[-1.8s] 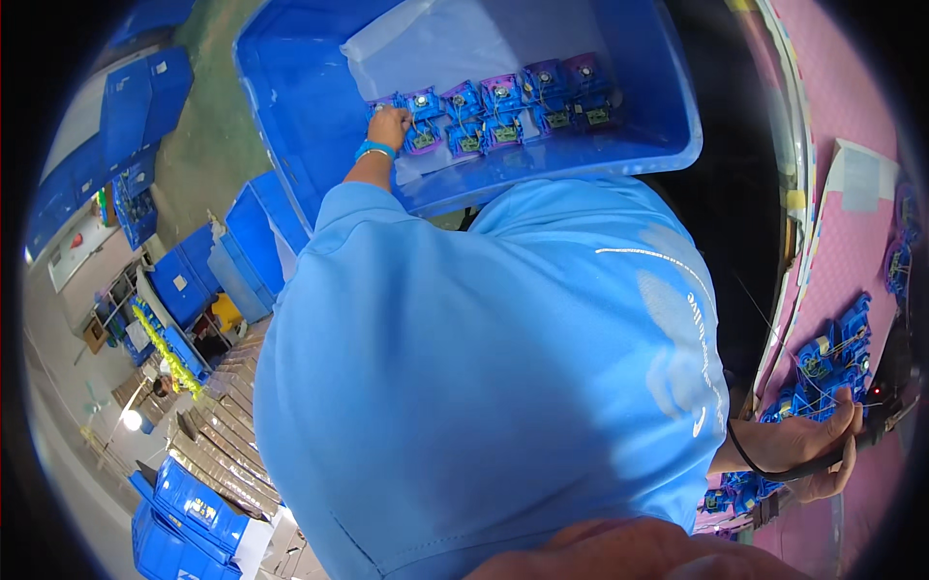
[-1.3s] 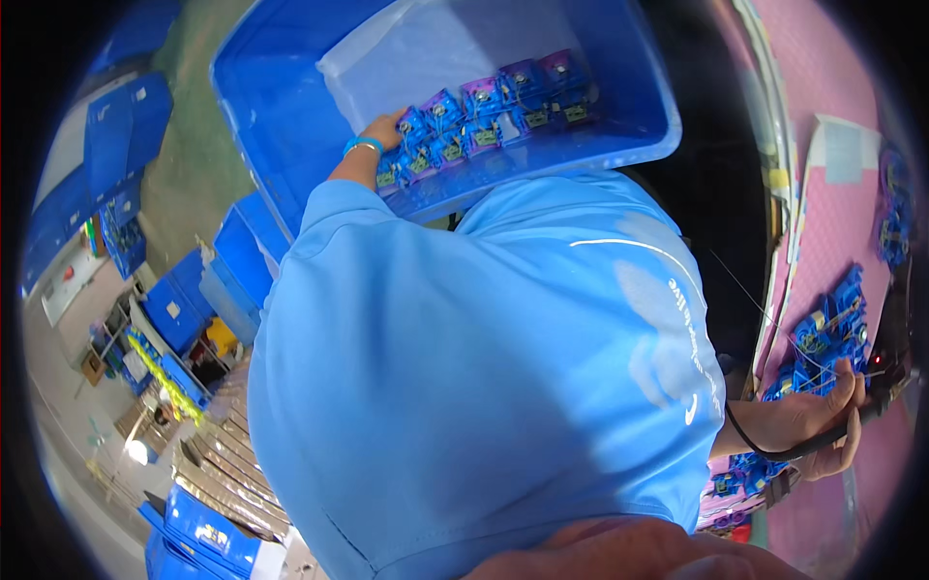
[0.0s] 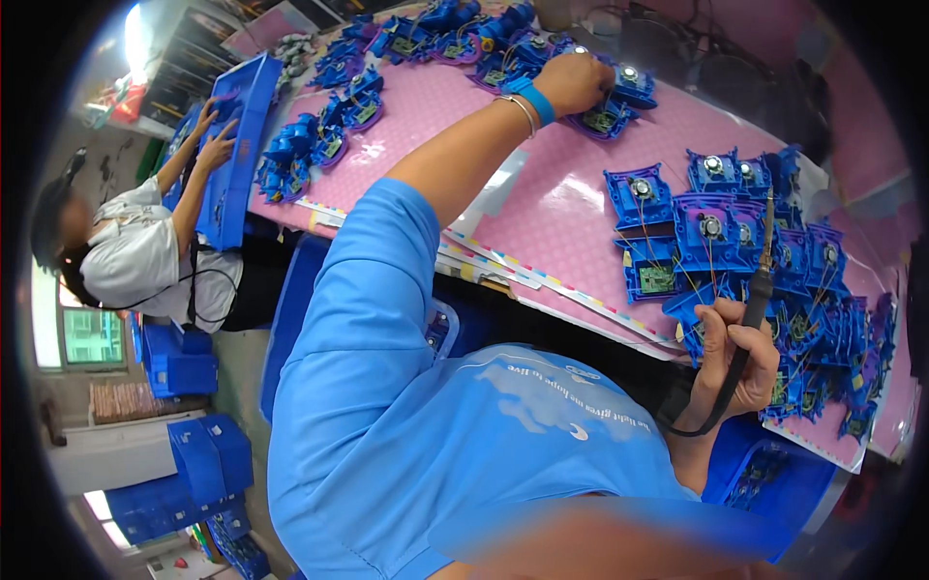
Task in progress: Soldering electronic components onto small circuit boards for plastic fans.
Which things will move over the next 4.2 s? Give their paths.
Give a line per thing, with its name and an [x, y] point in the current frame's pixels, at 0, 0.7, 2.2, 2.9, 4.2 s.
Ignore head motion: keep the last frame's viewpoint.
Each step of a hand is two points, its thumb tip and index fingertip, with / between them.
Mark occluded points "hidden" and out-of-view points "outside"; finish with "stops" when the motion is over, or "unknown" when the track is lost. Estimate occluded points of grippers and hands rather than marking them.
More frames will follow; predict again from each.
black soldering iron: [759, 290] [736, 285] [728, 271] [745, 273] [744, 278]
thin solder wire: [688, 329] [649, 321] [645, 328] [663, 326] [657, 333]
blue fan housing with circuit board: [613, 96] [320, 271] hidden hidden hidden
blue fan housing with circuit board: hidden hidden [521, 61] [558, 121] [573, 125]
left hand: [599, 93]/[604, 87] [312, 277]/[306, 267] [504, 64]/[514, 48] [559, 63]/[558, 48] [554, 111]/[568, 105]
right hand: [706, 316]/[735, 325] [694, 287]/[721, 297] [670, 305]/[702, 314] [691, 305]/[719, 309] [692, 308]/[719, 316]

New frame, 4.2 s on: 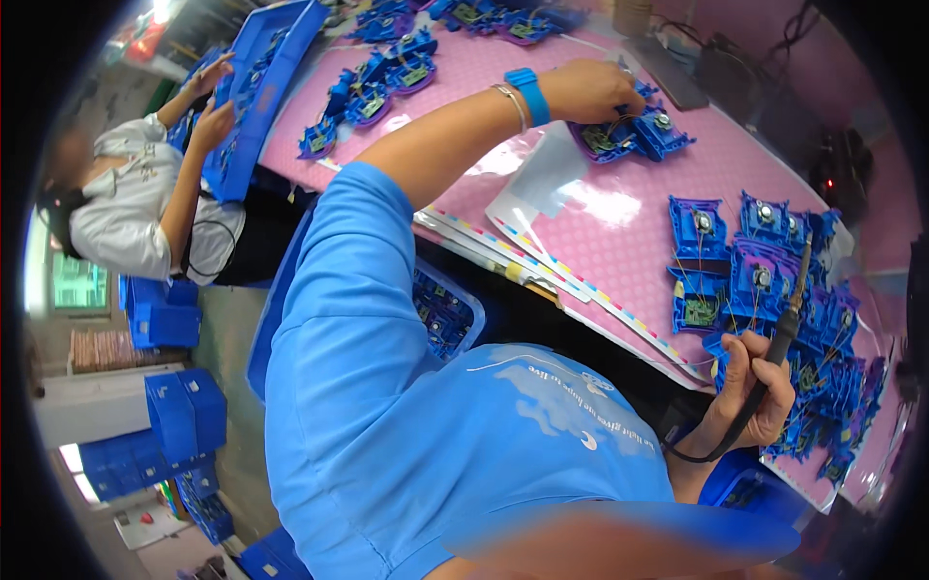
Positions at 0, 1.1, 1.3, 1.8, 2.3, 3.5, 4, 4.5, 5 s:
black soldering iron: [785, 328] [760, 263] [732, 261] [725, 268] [718, 294] [681, 281] [711, 296] [686, 307] [675, 300]
thin solder wire: [700, 362] [677, 318] [652, 326] [651, 336] [649, 347] [603, 284] [622, 241] [607, 242] [606, 242]
blue fan housing with circuit board: [630, 133] [346, 295] [372, 326] [394, 328] hidden hidden hidden hidden hidden
blue fan housing with circuit board: [700, 264] [700, 264] [700, 264] [700, 264] [700, 264] [643, 266] [646, 274] stops
left hand: [616, 115]/[631, 112] [339, 304]/[335, 301] [364, 331]/[365, 330] [388, 319]/[385, 313] [632, 354]/[644, 346] [608, 294]/[614, 258] [601, 245]/[608, 235] [590, 245]/[586, 242] [589, 246]/[586, 243]
right hand: [734, 345]/[758, 358] [724, 277]/[745, 284] [701, 283]/[721, 292] [687, 279]/[712, 290] [664, 314]/[689, 323] [605, 340]/[657, 304] [671, 355]/[696, 321] [682, 357]/[700, 337] [673, 348]/[687, 328]

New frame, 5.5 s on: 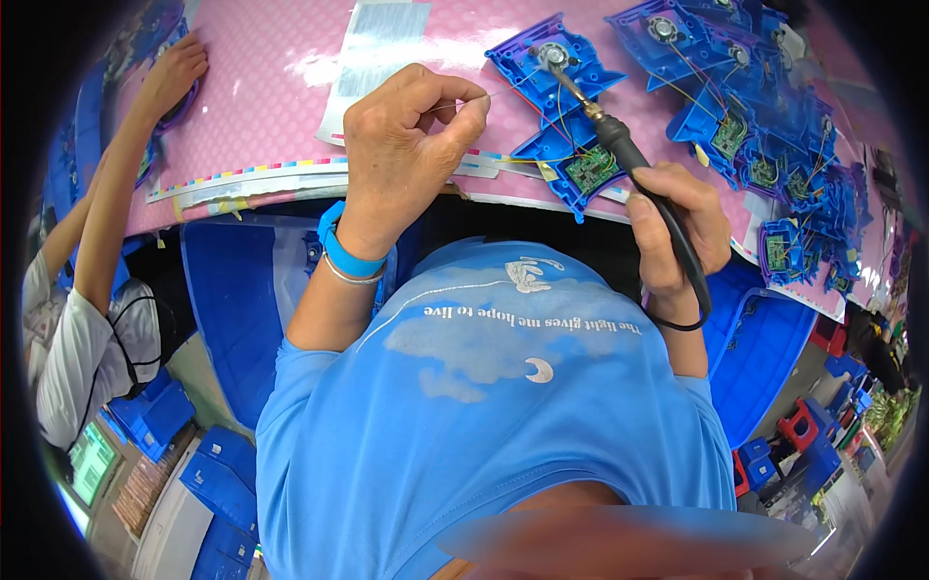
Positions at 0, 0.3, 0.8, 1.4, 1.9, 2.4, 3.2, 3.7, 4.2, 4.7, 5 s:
black soldering iron: [615, 138] [619, 136] [602, 123] [599, 120] [598, 120] [614, 119] [603, 120] [603, 119] [613, 118] [628, 120] [640, 128]
thin solder wire: [498, 94] [487, 90] [487, 89] [488, 87] [491, 88] [509, 119] [513, 116] [512, 116] [511, 113] [511, 111] [522, 150]
right hand: [630, 197]/[643, 174] [643, 197]/[657, 173] [623, 177]/[632, 151] [619, 172]/[630, 149] [619, 172]/[630, 149] [636, 179]/[646, 156] [627, 172]/[633, 146] [624, 171]/[632, 143] [635, 177]/[645, 151] [655, 185]/[666, 155] [664, 189]/[687, 163]

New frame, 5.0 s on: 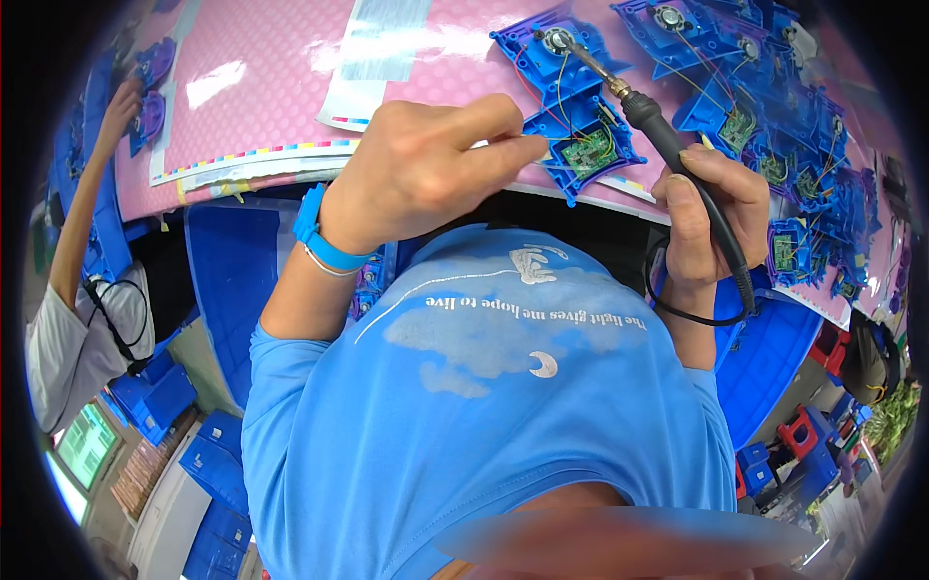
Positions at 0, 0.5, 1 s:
black soldering iron: [644, 115] [635, 116] [626, 110]
thin solder wire: [523, 135] [554, 132] [542, 113]
left hand: [501, 161]/[534, 146] [520, 109]/[548, 85] [529, 96]/[538, 77]
right hand: [670, 178]/[693, 152] [670, 172]/[685, 148] [650, 168]/[669, 145]

